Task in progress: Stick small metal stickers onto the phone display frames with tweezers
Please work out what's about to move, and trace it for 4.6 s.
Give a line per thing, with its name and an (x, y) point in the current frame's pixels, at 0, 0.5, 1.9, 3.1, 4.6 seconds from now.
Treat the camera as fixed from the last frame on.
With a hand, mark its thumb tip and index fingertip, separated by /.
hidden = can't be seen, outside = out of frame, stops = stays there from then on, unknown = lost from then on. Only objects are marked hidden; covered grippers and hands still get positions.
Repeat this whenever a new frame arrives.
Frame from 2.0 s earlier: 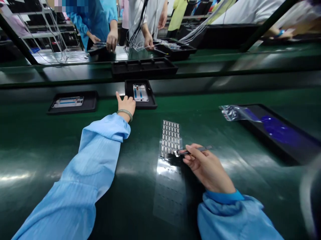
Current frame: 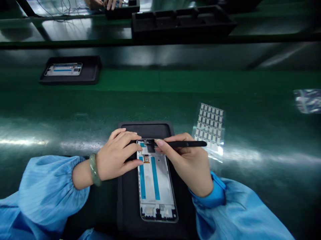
black tweezers: (178, 143) (179, 146) (176, 141) (171, 141) (173, 138)
right hand: (159, 140)/(164, 143) (159, 142)/(162, 143) (155, 140)/(159, 137) (154, 138)/(155, 137) (153, 136)/(158, 135)

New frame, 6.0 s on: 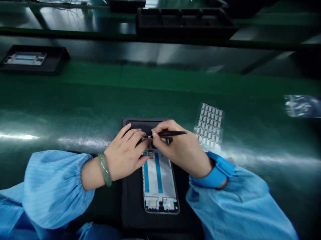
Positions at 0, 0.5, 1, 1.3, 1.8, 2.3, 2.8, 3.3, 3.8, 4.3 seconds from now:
black tray with phone display frame: (158, 175) (156, 180) (124, 100) (123, 69) (95, 58) stops
black tweezers: (169, 134) (261, 126) (256, 147) (229, 143) (230, 142) (236, 143) (245, 150) (224, 137) (206, 149) (209, 146)
small metal sticker: hidden hidden hidden (191, 144) (197, 146) (204, 144) (208, 148) (190, 140) (168, 142) (173, 139)
left hand: (148, 154)/(150, 140) (196, 169)/(170, 153) (140, 110)/(138, 112) (136, 97)/(134, 85) (180, 167)/(191, 157) (167, 127)/(164, 114) (131, 108)/(128, 96) (127, 116)/(124, 103) (170, 150)/(163, 135) (175, 153)/(166, 144)
right hand: (157, 132)/(156, 132) (227, 116)/(238, 119) (233, 137)/(237, 139) (212, 134)/(217, 137) (211, 135)/(217, 138) (225, 135)/(228, 138) (235, 142)/(236, 143) (229, 131)/(221, 130) (201, 147)/(195, 138) (198, 143)/(196, 137)

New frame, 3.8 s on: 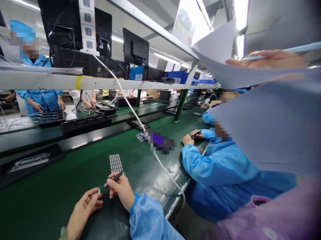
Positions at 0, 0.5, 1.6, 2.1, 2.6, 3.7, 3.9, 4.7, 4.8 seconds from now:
black tweezers: (114, 179) (113, 176) (122, 173) (121, 176) (123, 175) (126, 168) (126, 168) (121, 167) (121, 166)
small metal sticker: (99, 191) (97, 185) (106, 179) (103, 184) (106, 180) (110, 173) (111, 173) (107, 171) (107, 170)
left hand: (97, 194)/(98, 190) (97, 192)/(98, 194) (96, 190)/(106, 194) unknown
right hand: (108, 178)/(110, 176) (106, 178)/(109, 175) (114, 172)/(117, 172) (113, 176)/(117, 175) (114, 174)/(117, 174) (119, 166)/(121, 166) (118, 165)/(121, 166) (114, 164)/(117, 165) (114, 164)/(117, 165)

